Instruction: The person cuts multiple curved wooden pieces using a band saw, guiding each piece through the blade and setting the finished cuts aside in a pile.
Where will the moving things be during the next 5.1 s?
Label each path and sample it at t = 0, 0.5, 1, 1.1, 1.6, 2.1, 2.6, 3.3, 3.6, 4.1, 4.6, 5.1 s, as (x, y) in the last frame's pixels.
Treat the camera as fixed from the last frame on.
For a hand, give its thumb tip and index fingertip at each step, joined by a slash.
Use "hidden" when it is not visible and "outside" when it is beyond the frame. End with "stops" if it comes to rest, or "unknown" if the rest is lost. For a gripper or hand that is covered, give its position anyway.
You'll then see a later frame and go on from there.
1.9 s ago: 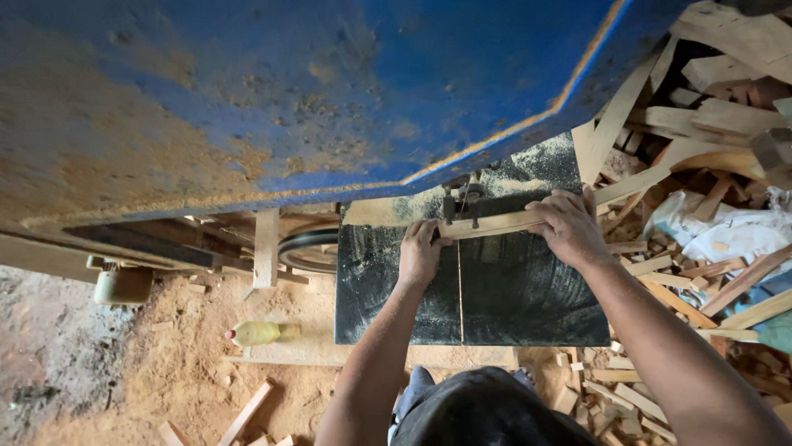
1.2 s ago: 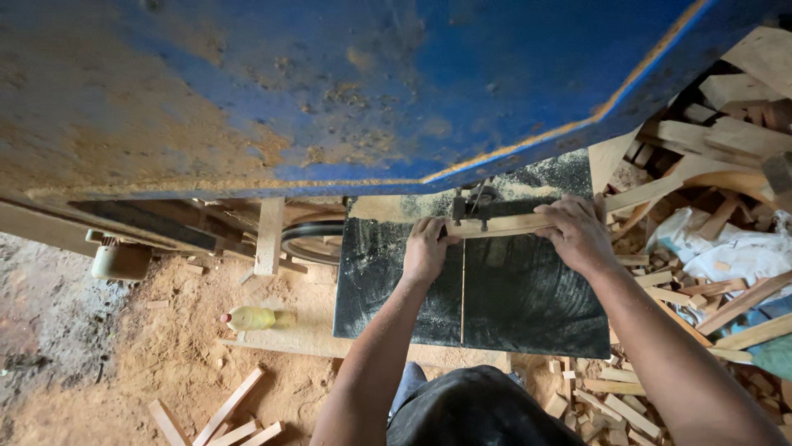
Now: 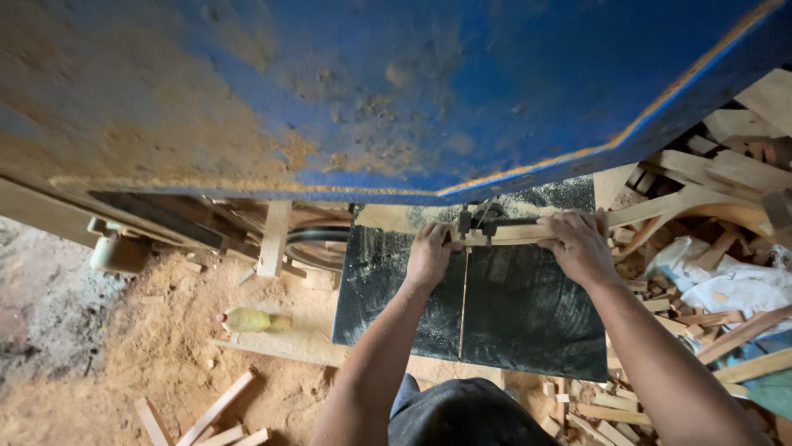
curved wooden piece: (559, 229) (582, 220) (596, 334) (629, 367) (647, 377) (553, 310) (562, 286) (562, 257) (563, 254) stops
left hand: (455, 244)/(451, 229) (456, 241)/(450, 224) (419, 334)/(408, 324) (453, 348)/(435, 345) (514, 388)/(534, 363) (454, 329)/(447, 296) (459, 283)/(453, 265) (460, 255)/(455, 238) stops
right hand: (541, 243)/(541, 224) (542, 230)/(547, 207) (590, 339)/(597, 314) (619, 383)/(638, 363) (679, 362)/(671, 364) (529, 326)/(548, 290) (532, 293)/(543, 271) (533, 262)/(545, 243) stops

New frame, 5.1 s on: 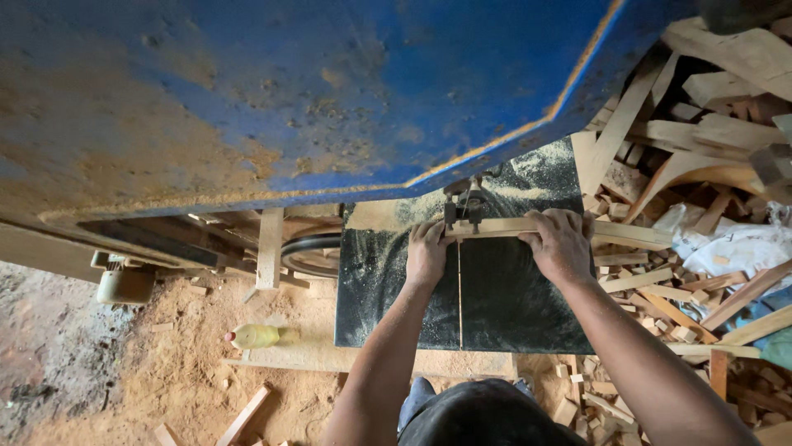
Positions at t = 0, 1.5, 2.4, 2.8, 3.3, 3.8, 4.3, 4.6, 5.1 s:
curved wooden piece: (549, 227) (595, 239) (548, 378) (510, 344) (525, 372) (518, 384) (520, 377) (511, 358) (506, 371)
left hand: (450, 237)/(444, 222) (422, 242)/(407, 248) (473, 349)/(466, 321) (455, 318)/(469, 303) (448, 360)/(456, 319) (444, 382)/(429, 343) (424, 329)/(428, 326) (450, 318)/(435, 292) (496, 343)/(470, 299)
right hand: (522, 237)/(528, 216) (553, 228)/(564, 210) (530, 362)/(533, 332) (539, 396)/(543, 361) (558, 407)/(587, 383) (565, 423)/(578, 399) (564, 436)/(578, 408) (536, 405)/(539, 392) (513, 439)/(529, 429)

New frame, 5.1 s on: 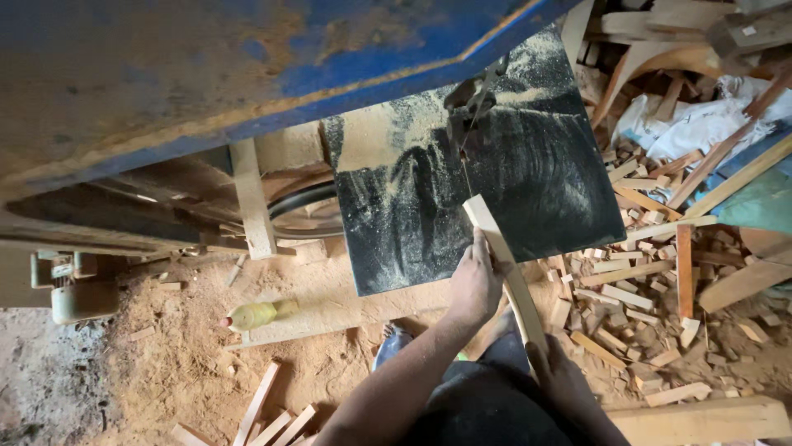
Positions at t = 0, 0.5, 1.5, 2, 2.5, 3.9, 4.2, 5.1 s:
curved wooden piece: (516, 287) (542, 282) (574, 321) (630, 375) (583, 335) (481, 291) (474, 285) (483, 270)
left hand: (505, 262)/(471, 226) (498, 313)/(495, 287) (530, 283)/(508, 241) (571, 294)/(573, 263) (529, 264)/(539, 257) (484, 262)/(447, 218) (476, 258)/(441, 212) (484, 243)/(450, 200)
right hand: (532, 348)/(542, 336) (561, 358)/(575, 350) (623, 395)/(633, 388) unknown

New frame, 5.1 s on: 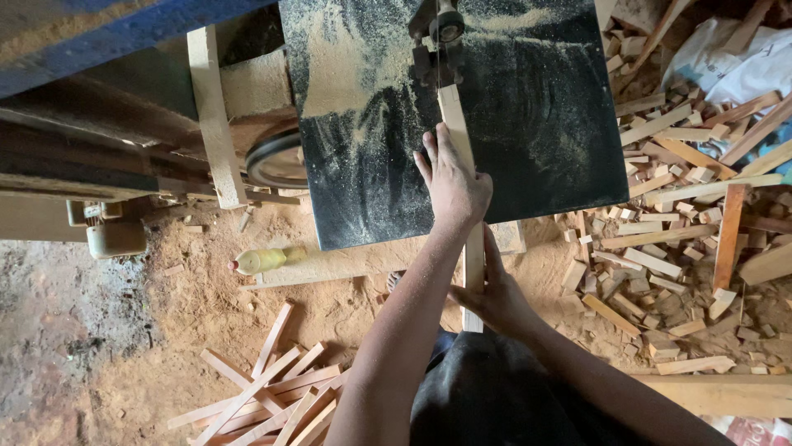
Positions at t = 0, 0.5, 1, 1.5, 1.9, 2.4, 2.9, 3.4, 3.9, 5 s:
curved wooden piece: (470, 208) (471, 205) (473, 204) (473, 204) (474, 204) (474, 198) (472, 195) (476, 193) (475, 191) (469, 193)
right hand: (452, 291)/(487, 221) (460, 287)/(492, 220) (459, 285)/(493, 218) (461, 285)/(492, 219) (463, 285)/(494, 220) (464, 283)/(491, 216) (463, 280)/(489, 212) (467, 280)/(491, 208) (465, 276)/(489, 206) (459, 276)/(489, 212)

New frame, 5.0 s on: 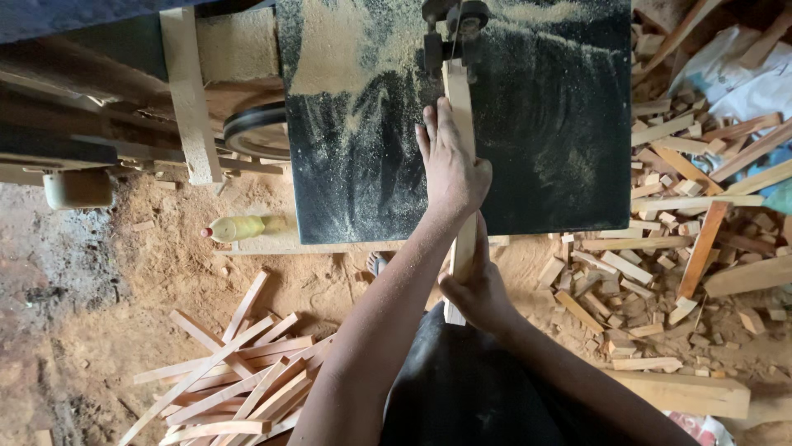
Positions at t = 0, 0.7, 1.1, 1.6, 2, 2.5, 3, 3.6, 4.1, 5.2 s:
curved wooden piece: (465, 192) (465, 193) (465, 194) (464, 195) (462, 195) (462, 195) (463, 196) (454, 223) (453, 216) (455, 210)
left hand: (474, 162)/(436, 99) (470, 162)/(434, 99) (469, 163)/(435, 99) (471, 164)/(435, 101) (470, 162)/(434, 100) (469, 160)/(433, 98) (469, 161)/(434, 99) (462, 188)/(428, 130) (463, 181)/(425, 119) (467, 174)/(426, 116)
right hand: (445, 278)/(484, 213) (441, 279)/(479, 211) (444, 279)/(481, 215) (443, 279)/(480, 216) (438, 278)/(479, 215) (436, 275)/(477, 212) (439, 277)/(478, 213) (424, 303)/(469, 235) (427, 294)/(470, 230) (431, 291)/(472, 226)

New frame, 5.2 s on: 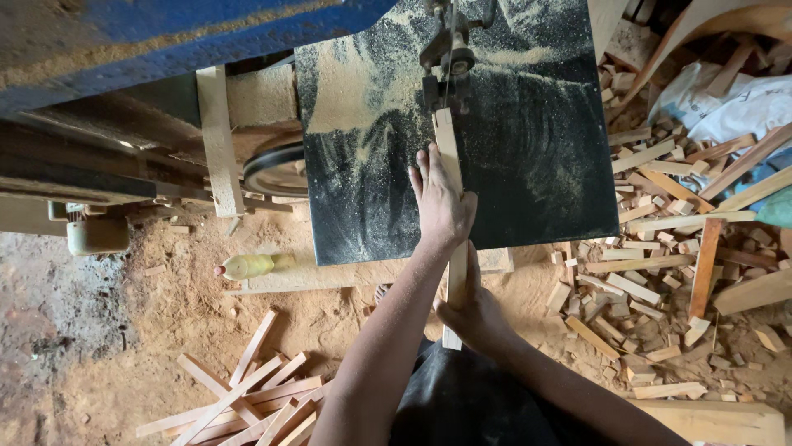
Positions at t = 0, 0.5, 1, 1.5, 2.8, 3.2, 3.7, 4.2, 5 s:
curved wooden piece: (458, 228) (455, 226) (455, 225) (454, 222) (454, 221) (454, 221) (453, 222) (452, 247) (504, 322)
left hand: (466, 196)/(427, 147) (463, 194)/(423, 145) (461, 193)/(422, 142) (462, 191)/(423, 141) (461, 189)/(422, 138) (461, 188)/(422, 137) (462, 189)/(423, 137) (461, 219)/(429, 158) (521, 345)/(485, 323)
right hand: (441, 304)/(475, 241) (438, 301)/(471, 238) (439, 301)/(472, 239) (437, 298)/(470, 236) (436, 295)/(470, 232) (437, 296)/(470, 234) (437, 296)/(468, 232) (450, 325)/(467, 261) (486, 319)/(480, 300)

